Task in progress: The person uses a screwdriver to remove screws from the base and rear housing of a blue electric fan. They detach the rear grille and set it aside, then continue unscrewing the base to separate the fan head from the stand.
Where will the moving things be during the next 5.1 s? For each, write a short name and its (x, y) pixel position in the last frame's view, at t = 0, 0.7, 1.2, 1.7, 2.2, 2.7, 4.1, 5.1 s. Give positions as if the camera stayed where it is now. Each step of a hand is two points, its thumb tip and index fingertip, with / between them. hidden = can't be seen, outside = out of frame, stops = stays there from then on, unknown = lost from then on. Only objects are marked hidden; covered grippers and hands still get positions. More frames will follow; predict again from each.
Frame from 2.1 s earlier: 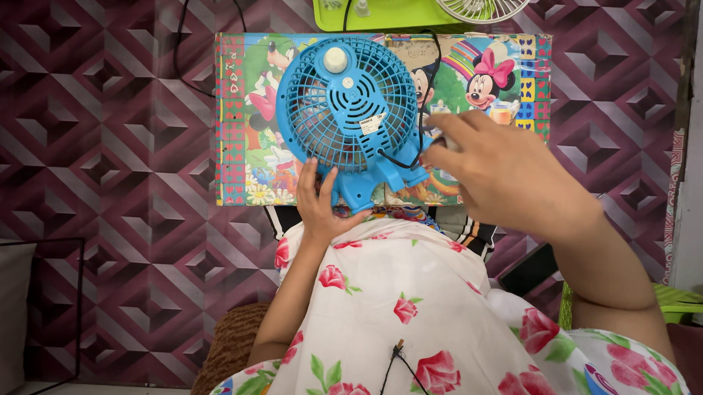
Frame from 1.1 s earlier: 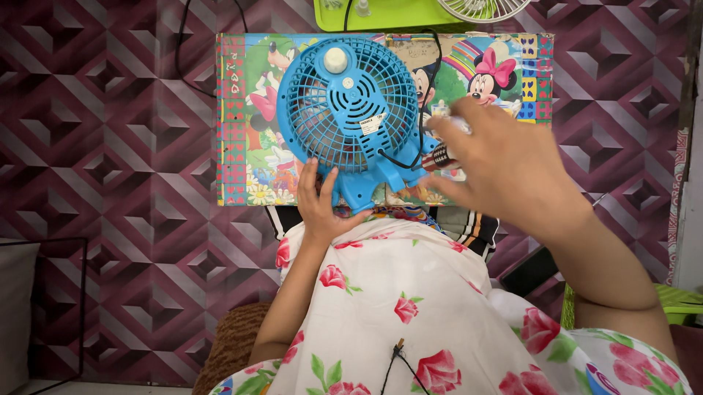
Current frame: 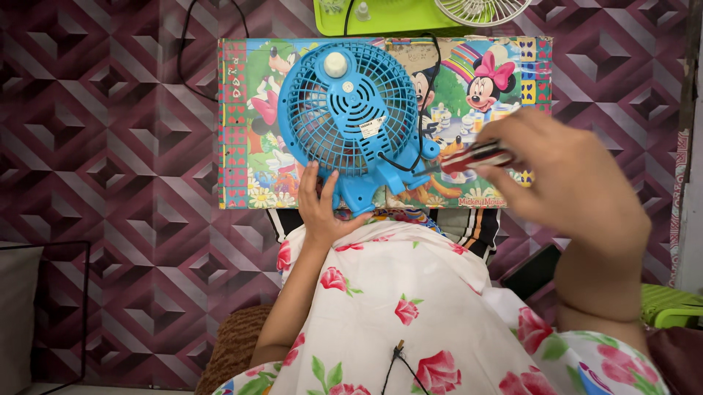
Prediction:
red and white screwdriver: (472, 158) (475, 153) (462, 159) (438, 168) (442, 165) (446, 164) (506, 168) (504, 169)
left hand: (372, 211)/(336, 172) (372, 211)/(336, 171) (373, 211)/(336, 173) (373, 211)/(336, 172) (373, 212)/(336, 173) (372, 212)/(335, 173) (344, 199)/(318, 150) (394, 203)/(402, 190)
right hand: (483, 170)/(486, 142) (484, 162)/(490, 136) (470, 169)/(462, 145) (435, 186)/(421, 156) (430, 183)/(424, 143) (435, 182)/(429, 137) (534, 154)/(529, 150) (531, 158)/(522, 152)

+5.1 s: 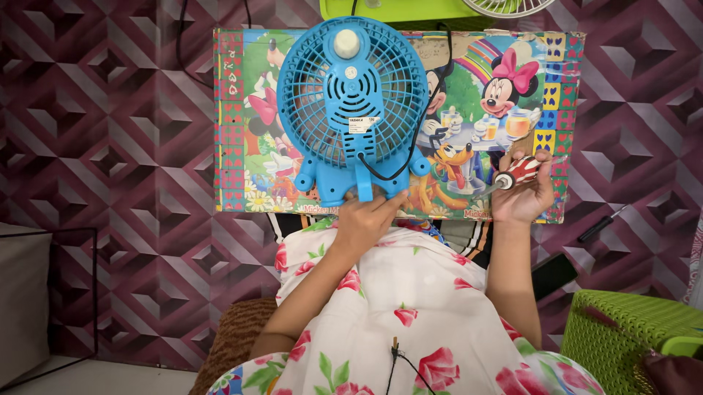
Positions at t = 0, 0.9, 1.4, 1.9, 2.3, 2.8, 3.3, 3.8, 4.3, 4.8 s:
red and white screwdriver: (518, 172) (467, 172) (411, 186) (392, 188) (407, 190) (392, 189) (392, 189) (387, 190) (380, 205) (383, 200)
right hand: (550, 163)/(541, 156) (482, 162)/(500, 155) (413, 196)/(420, 189) (385, 208)/(391, 183) (395, 196)/(416, 172) (381, 216)/(374, 186) (381, 205)/(387, 153) (382, 199)/(384, 167) (390, 221)/(367, 186) (387, 219)/(374, 176)

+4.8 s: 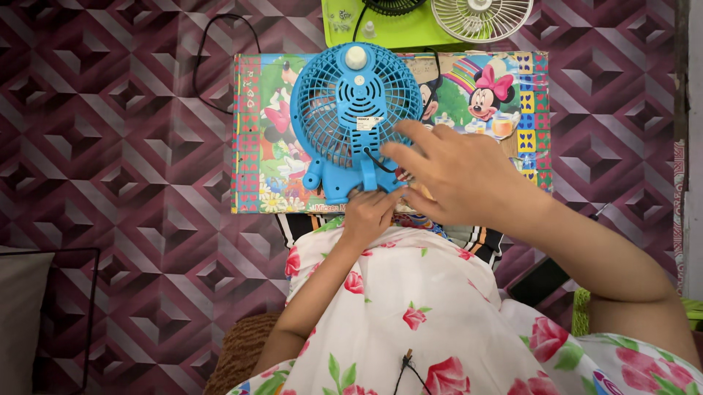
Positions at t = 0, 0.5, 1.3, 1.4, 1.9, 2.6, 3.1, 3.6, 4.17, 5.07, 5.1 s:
red and white screwdriver: (403, 173) (409, 171) (404, 172) (404, 172) (441, 161) (430, 164) (408, 168) (418, 164) (414, 149) (424, 145) (424, 144)
left hand: (392, 200)/(402, 188) (392, 200)/(404, 186) (393, 200)/(403, 188) (393, 200)/(403, 187) (395, 199)/(405, 183) (396, 195)/(405, 181) (397, 195)/(398, 192) (397, 189)/(399, 182) (400, 185)/(401, 174) (399, 181)/(395, 167) (399, 181)/(395, 168)
right hand: (407, 192)/(394, 151) (412, 184)/(400, 152) (418, 195)/(399, 167) (408, 193)/(403, 150) (441, 174)/(447, 145) (430, 176)/(430, 151) (408, 200)/(398, 175) (406, 179)/(410, 150) (404, 164)/(415, 136) (418, 160)/(433, 133) (418, 160)/(429, 135)

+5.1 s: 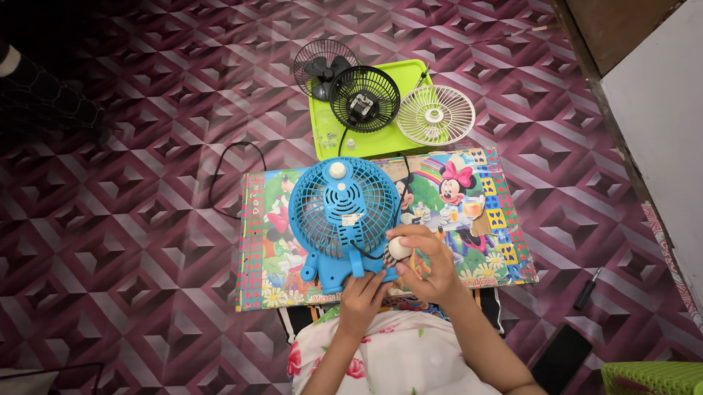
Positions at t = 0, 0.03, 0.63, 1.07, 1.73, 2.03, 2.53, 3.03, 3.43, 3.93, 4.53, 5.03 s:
red and white screwdriver: (397, 251) (397, 250) (401, 253) (397, 250) (397, 259) (397, 253) (396, 250) (393, 259) (396, 254) (394, 253) (456, 234) (417, 258)
left hand: (389, 284)/(382, 272) (389, 284)/(383, 272) (388, 281)/(383, 270) (386, 280)/(382, 271) (387, 281)/(382, 271) (387, 280)/(383, 271) (388, 282)/(383, 272) (388, 285)/(383, 275) (388, 286)/(384, 276) (387, 287)/(383, 277) (389, 295)/(383, 284) (391, 298)/(386, 288)
right hand: (395, 264)/(401, 241) (395, 265)/(398, 243) (392, 270)/(402, 240) (396, 264)/(401, 238) (398, 268)/(397, 249) (397, 266)/(394, 247) (394, 260)/(400, 233) (391, 272)/(392, 246) (387, 266)/(399, 239) (386, 266)/(396, 238) (455, 241)/(490, 213) (409, 270)/(429, 243)

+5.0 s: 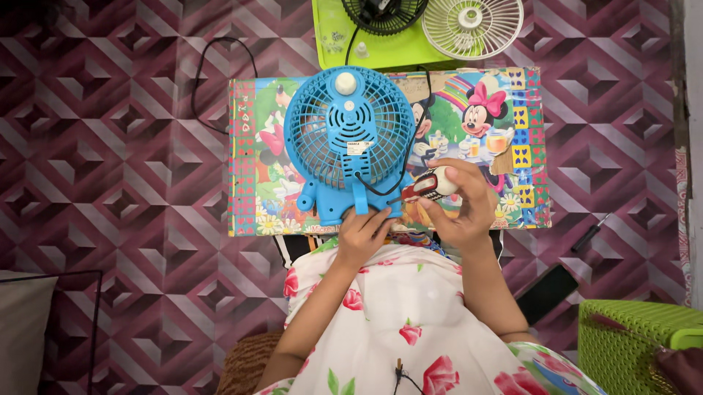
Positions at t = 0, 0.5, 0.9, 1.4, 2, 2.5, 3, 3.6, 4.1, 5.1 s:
red and white screwdriver: (431, 184) (417, 194) (412, 202) (409, 196) (396, 202) hidden hidden hidden hidden (391, 205)
right hand: (419, 197)/(448, 170) (401, 207)/(423, 183) (396, 223)/(416, 198) (407, 206)/(411, 187) (402, 223)/(407, 181) (401, 218)/(373, 184) (392, 209)/(391, 181) (390, 205)/(395, 175) (401, 219)/(375, 186) (400, 212)/(395, 188)

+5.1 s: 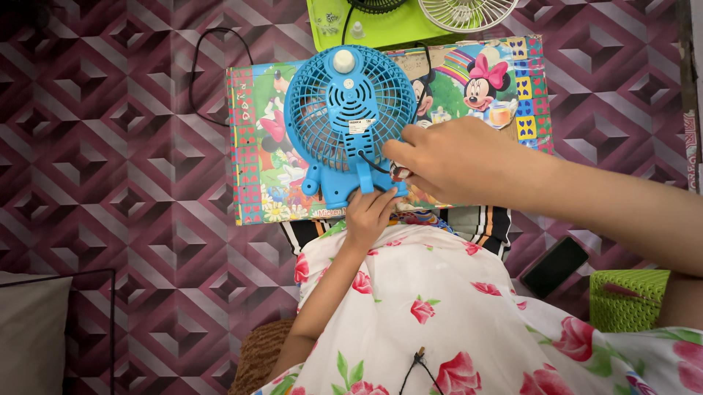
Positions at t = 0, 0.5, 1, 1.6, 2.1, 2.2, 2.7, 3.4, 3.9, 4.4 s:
red and white screwdriver: (400, 172) (407, 167) (402, 174) hidden hidden hidden hidden hidden hidden (427, 160)
right hand: (409, 179)/(404, 154) (417, 173)/(409, 150) (411, 183)/(408, 160) (396, 189)/(409, 162) (407, 183)/(408, 162) (417, 187)/(400, 169) (410, 195)/(394, 172) (406, 201)/(392, 164) (402, 197)/(403, 163) (437, 175)/(436, 149)

